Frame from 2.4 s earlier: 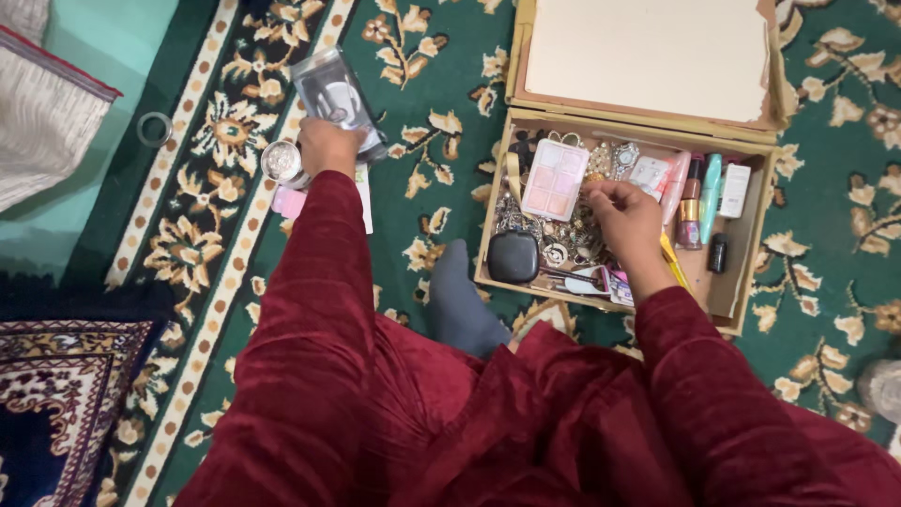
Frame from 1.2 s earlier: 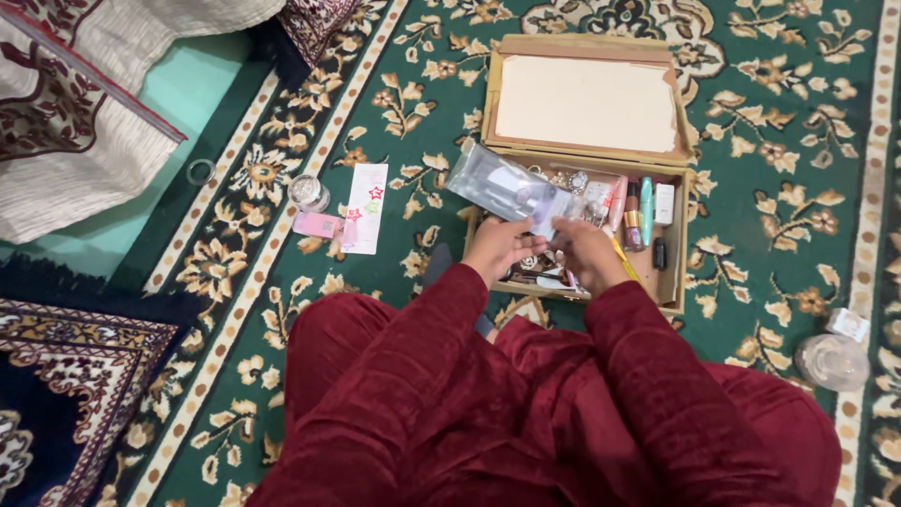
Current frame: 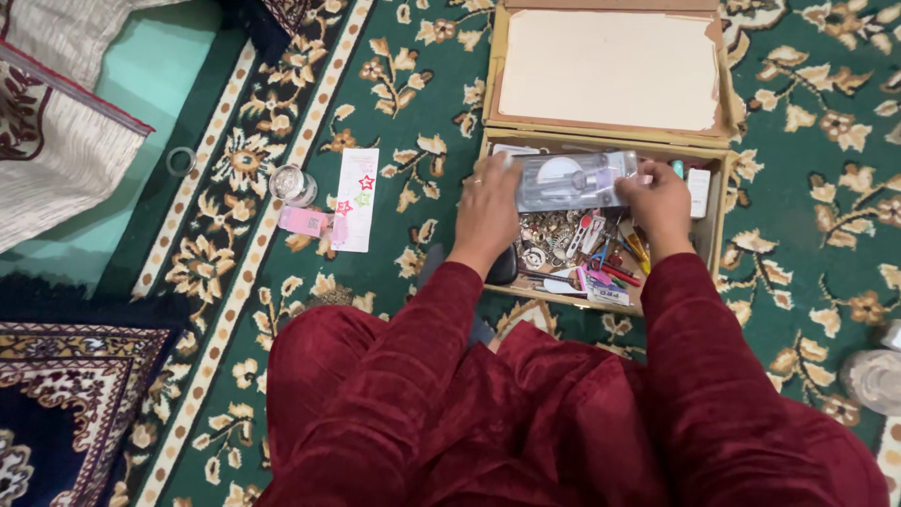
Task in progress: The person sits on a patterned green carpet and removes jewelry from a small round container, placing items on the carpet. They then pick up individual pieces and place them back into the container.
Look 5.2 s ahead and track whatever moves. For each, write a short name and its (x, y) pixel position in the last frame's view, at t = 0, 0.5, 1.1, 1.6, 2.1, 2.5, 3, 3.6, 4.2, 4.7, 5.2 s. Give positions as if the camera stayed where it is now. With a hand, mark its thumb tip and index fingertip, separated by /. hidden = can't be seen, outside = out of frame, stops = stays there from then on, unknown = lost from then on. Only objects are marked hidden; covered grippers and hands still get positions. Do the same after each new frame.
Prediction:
white card with star hair clips: (355, 199) (355, 199) (361, 188) (437, 134) (582, 233) (577, 240) (573, 241) (581, 234) stops
small pink packet: (310, 223) (310, 223) (310, 223) (310, 223) (310, 223) (310, 223) (310, 223) (326, 233) (526, 242) (565, 264) (548, 261)
left hand: (504, 198)/(517, 165) (494, 185)/(490, 165) (360, 198)/(343, 191) (445, 141)/(442, 143) (520, 211)/(519, 210) (510, 229)/(511, 230) (487, 213)/(490, 223) (331, 242)/(337, 232) (525, 221)/(523, 223) (474, 196)/(473, 178) (326, 195)/(303, 171)
right hand: (620, 182)/(637, 173) (624, 187)/(654, 170) (555, 206)/(561, 204) (581, 192)/(578, 183) (636, 237)/(637, 238) (625, 237)/(636, 232) (630, 229)/(647, 222) (617, 223)/(619, 212) (551, 245)/(550, 215) (564, 272)/(581, 238) (557, 277)/(566, 246)

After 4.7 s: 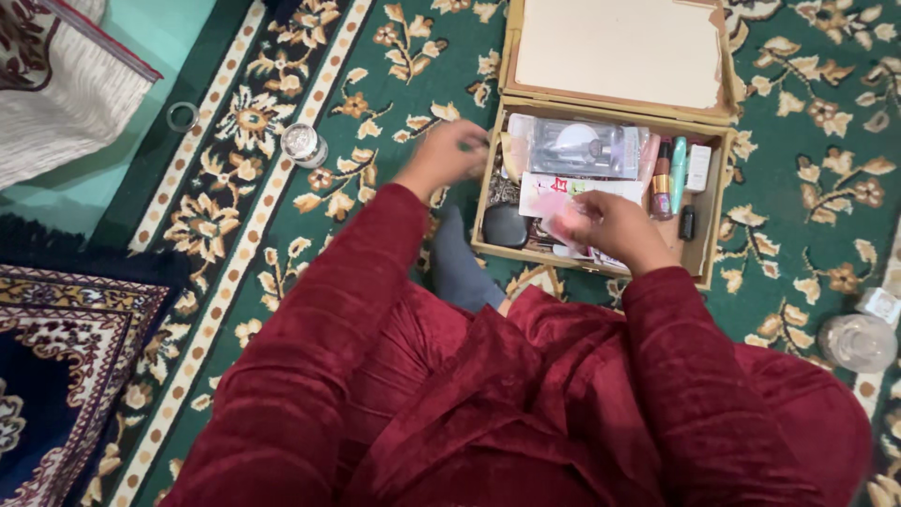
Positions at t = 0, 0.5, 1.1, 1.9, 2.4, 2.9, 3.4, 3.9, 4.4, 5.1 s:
small pink packet: (567, 223) (553, 220) stops
small jar with silver lid: (303, 145) (309, 137) (366, 108) (702, 225) (708, 242) (671, 241) (669, 245) (657, 244) (641, 252) (641, 252)
left hand: (482, 156)/(482, 139) (332, 153)/(311, 127) (379, 122)/(361, 94) (647, 230)/(651, 206) (625, 275)/(642, 271) (605, 258)/(616, 263) (610, 255)/(614, 258) (615, 243)/(628, 242) (607, 223)/(619, 218) (617, 253)/(657, 240)
right hand: (565, 232)/(582, 203) (557, 239)/(567, 211) (586, 203)/(598, 180) (681, 252)/(702, 205) (696, 270)/(716, 224) (652, 264)/(685, 224) (666, 255)/(680, 234) (645, 267)/(663, 233) (687, 221)/(700, 211) (669, 218)/(695, 198)

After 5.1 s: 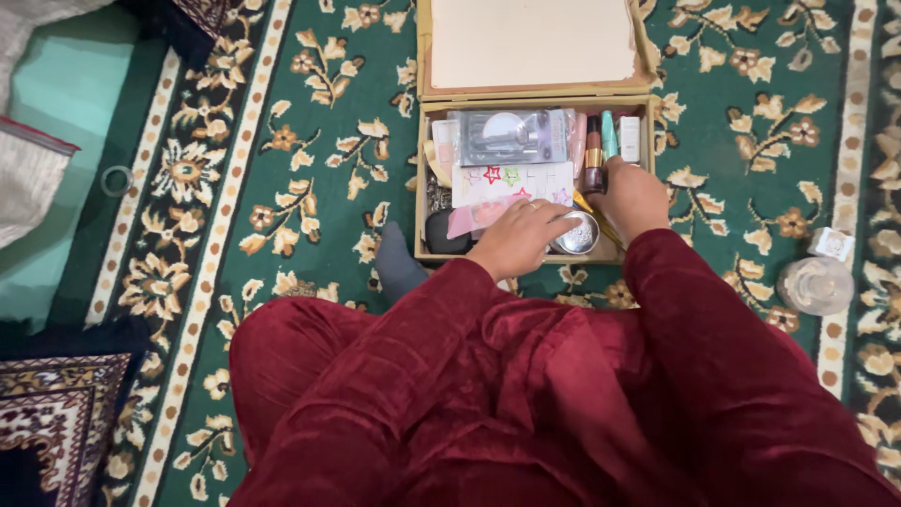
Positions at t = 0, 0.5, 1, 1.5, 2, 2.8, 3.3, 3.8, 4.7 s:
small round clear jewelry container: (815, 286) (815, 286) (815, 286) (815, 286) (807, 280) (794, 270) (682, 208) (642, 202) (639, 191)
round clear plastic lid: (819, 284) (819, 284) (819, 284) (819, 284) (810, 277) (795, 266) (683, 204) (643, 199) (650, 182)
tan hinged makeup box: (538, 180) (538, 180) (538, 180) (538, 180) (524, 201) (527, 175) (508, 143) (483, 119) (495, 107)
left hand: (545, 238)/(577, 220) (511, 255)/(532, 238) (515, 244)/(515, 233) (503, 244)/(501, 231) (539, 228)/(546, 218) (568, 256)/(596, 184) (528, 227)/(549, 164) (501, 216)/(518, 126) (622, 227)/(610, 191)
right hand: (591, 197)/(611, 175) (649, 183)/(643, 178) (631, 223)/(624, 208) (571, 258)/(559, 223) (728, 204)/(742, 174) (763, 291)/(831, 268) (655, 219)/(723, 200) (668, 215)/(668, 222) (653, 214)/(660, 195)

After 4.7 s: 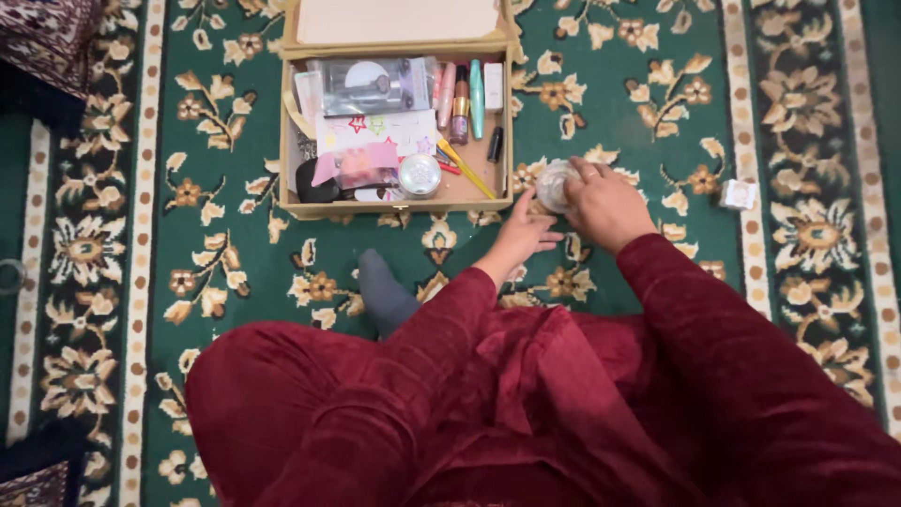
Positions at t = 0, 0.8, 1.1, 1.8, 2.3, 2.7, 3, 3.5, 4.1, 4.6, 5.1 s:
small round clear jewelry container: (558, 187) (556, 210) stops
round clear plastic lid: (559, 183) (573, 183) (560, 161) stops
gold jewelry piece: hidden hidden hidden hidden hidden (576, 215) (581, 211) (630, 194) hidden hidden hidden
left hand: (550, 223)/(533, 189) (565, 236)/(543, 187) (559, 246)/(542, 190) (535, 242)/(521, 213) (540, 234)/(529, 223) (557, 206)/(571, 226) (573, 218)/(586, 222) (540, 213)/(553, 212) (525, 219)/(536, 218) (531, 217)/(539, 215) (552, 221)/(552, 209)
right hand: (570, 210)/(572, 192) (600, 191)/(601, 188) (628, 160)/(638, 157) (570, 224)/(586, 210) (578, 209)/(586, 201) (597, 216)/(597, 207) (602, 205)/(597, 194) (647, 191)/(637, 192) (599, 197)/(606, 189) (564, 220)/(565, 214) (570, 213)/(563, 217)

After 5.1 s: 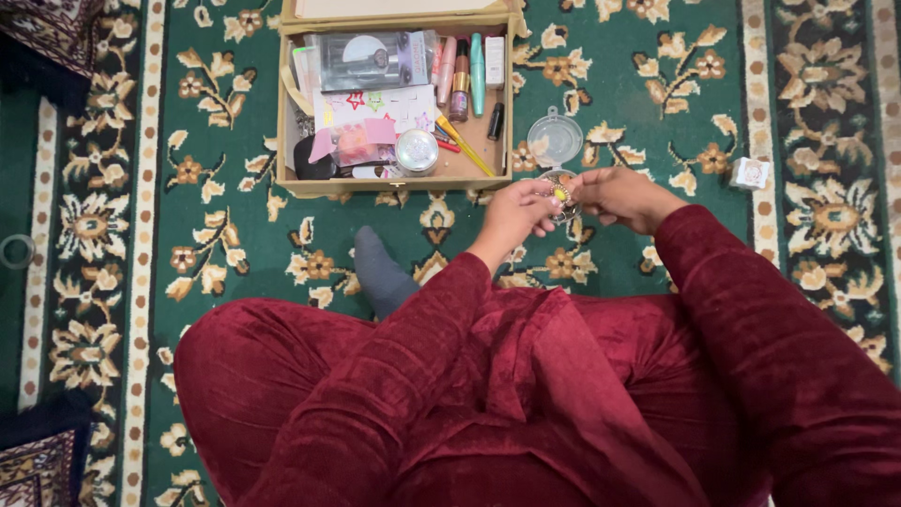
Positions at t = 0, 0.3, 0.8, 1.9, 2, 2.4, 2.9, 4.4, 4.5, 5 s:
ring with yellow stone: (560, 194) (560, 189) (609, 169) hidden hidden hidden hidden hidden hidden hidden
dark metal jewelry piece: hidden hidden hidden hidden hidden (574, 189) (564, 195) (557, 174) (557, 176) (568, 175)
left hand: (554, 202)/(555, 189) (549, 194)/(553, 194) (540, 193)/(547, 188) (535, 195)/(544, 191) (535, 196)/(544, 192) (536, 196)/(544, 191) (551, 204)/(552, 185) (556, 181)/(557, 174) stops
right hand: (573, 194)/(566, 198) (580, 188)/(567, 188) (624, 171)/(620, 171) (581, 194)/(577, 182) (575, 196)/(571, 182) (572, 202)/(583, 186) (575, 190)/(576, 188) (569, 181)/(568, 171) (567, 180)/(567, 172) (572, 173)/(574, 168)

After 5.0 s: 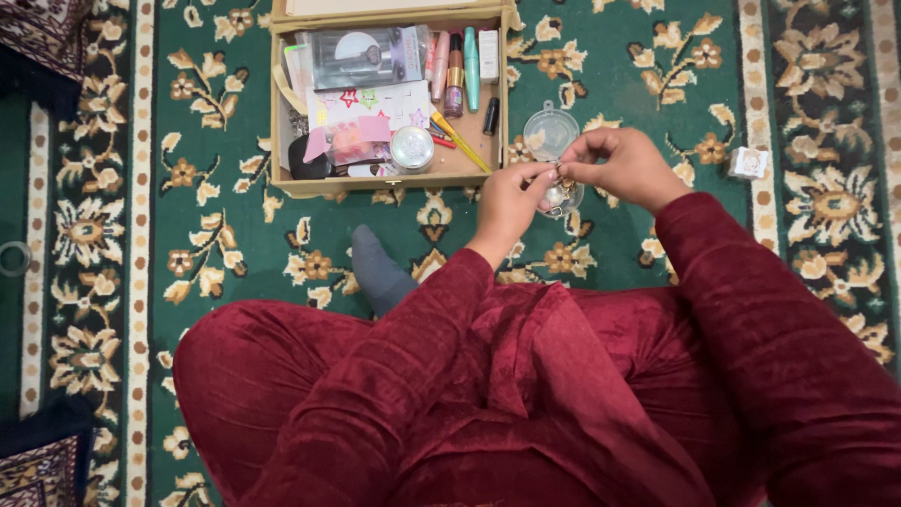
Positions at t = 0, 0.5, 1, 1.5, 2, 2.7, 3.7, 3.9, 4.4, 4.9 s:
dark metal jewelry piece: (558, 170) (653, 197) (650, 179) (650, 179) (650, 179) hidden hidden hidden hidden hidden
left hand: (552, 174)/(553, 169) (539, 176)/(545, 173) (534, 175)/(540, 173) (528, 173)/(536, 173) (541, 190)/(550, 178) (546, 182)/(543, 181) (541, 182)/(546, 180) (539, 181)/(544, 178) (551, 168)/(548, 174) (529, 171)/(533, 171)
right hand: (563, 169)/(565, 165) (660, 183)/(663, 188) (662, 168)/(662, 166) (548, 200)/(547, 191) (557, 189)/(559, 194) (564, 184)/(558, 176) (642, 182)/(654, 186) (648, 165)/(669, 165) (608, 197)/(606, 204) (732, 164)/(732, 179)

